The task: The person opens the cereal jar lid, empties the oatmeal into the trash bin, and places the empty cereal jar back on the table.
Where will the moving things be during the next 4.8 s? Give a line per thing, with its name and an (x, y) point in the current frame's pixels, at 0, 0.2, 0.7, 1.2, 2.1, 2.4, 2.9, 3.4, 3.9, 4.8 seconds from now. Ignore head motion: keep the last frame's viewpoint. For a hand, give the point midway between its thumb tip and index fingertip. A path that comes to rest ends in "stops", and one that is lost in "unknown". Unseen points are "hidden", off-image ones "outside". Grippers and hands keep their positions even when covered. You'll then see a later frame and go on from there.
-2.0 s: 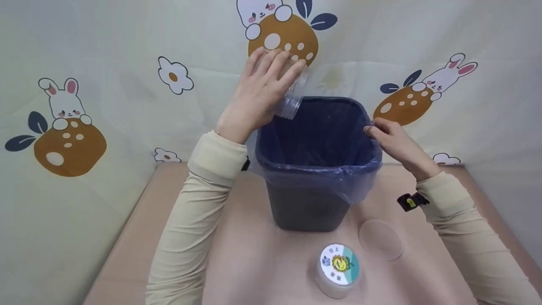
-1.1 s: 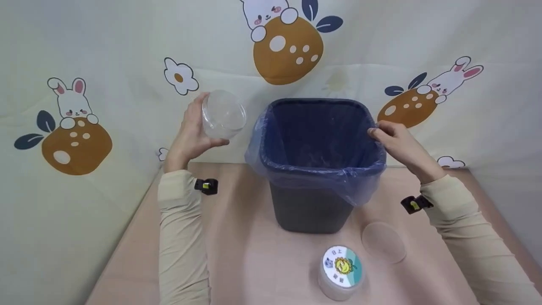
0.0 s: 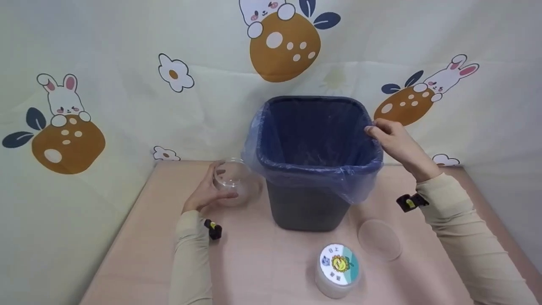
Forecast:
clear oatmeal jar: (336, 278) (336, 278) (336, 278) (336, 278) (336, 278) (336, 278) (336, 278) (336, 278) (339, 279) (312, 255)
jar lid with sunflower label: (340, 263) (340, 263) (340, 263) (340, 263) (340, 263) (340, 263) (340, 263) (340, 263) (342, 266) (325, 254)
left hand: (228, 180) (227, 180) (224, 182) (222, 172) (246, 196) (259, 213) (287, 246) (324, 269) (335, 275) (314, 258)
right hand: (364, 134) (364, 133) (363, 133) (371, 132) (369, 191) (362, 208) (361, 220) (362, 232) (361, 240) (325, 246)

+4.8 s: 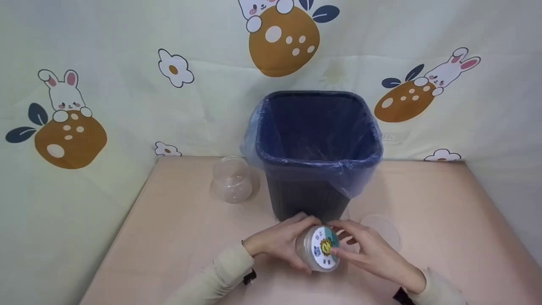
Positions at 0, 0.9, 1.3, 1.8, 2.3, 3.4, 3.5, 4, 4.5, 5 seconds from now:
clear oatmeal jar: (312, 248) (306, 253) (300, 255) (302, 254) (301, 253) (294, 269) (294, 271) (293, 275) (294, 266) (286, 255)
jar lid with sunflower label: (324, 247) (319, 254) (317, 254) (317, 254) (317, 252) (316, 267) (317, 269) (315, 274) (318, 261) (341, 257)
left hand: (313, 251) (310, 256) (307, 256) (307, 256) (305, 258) (307, 270) (307, 273) (305, 276) (305, 267) (288, 258)
right hand: (325, 239) (309, 255) (310, 267) (310, 249) (307, 252) (311, 286) (311, 288) (309, 293) (307, 264) (328, 262)

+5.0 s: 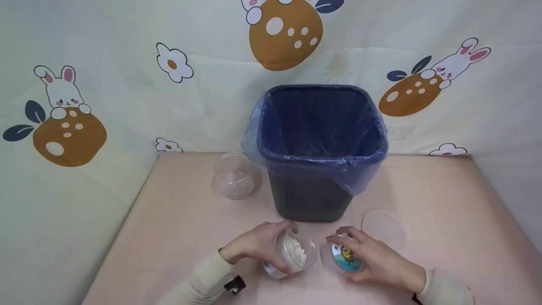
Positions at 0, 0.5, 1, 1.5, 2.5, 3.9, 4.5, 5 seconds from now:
clear oatmeal jar: (289, 252) (288, 255) (278, 251) (266, 251) (264, 252) (219, 130) (238, 102) (252, 97)
jar lid with sunflower label: (345, 254) (362, 234) (366, 228) stops
translucent round lid: (383, 230) (394, 217) stops
left hand: (291, 255) (289, 259) (278, 255) (266, 254) (264, 255) (218, 129) (239, 105) (250, 102)
right hand: (332, 259) (349, 238) (354, 227) (377, 144) (367, 121) stops

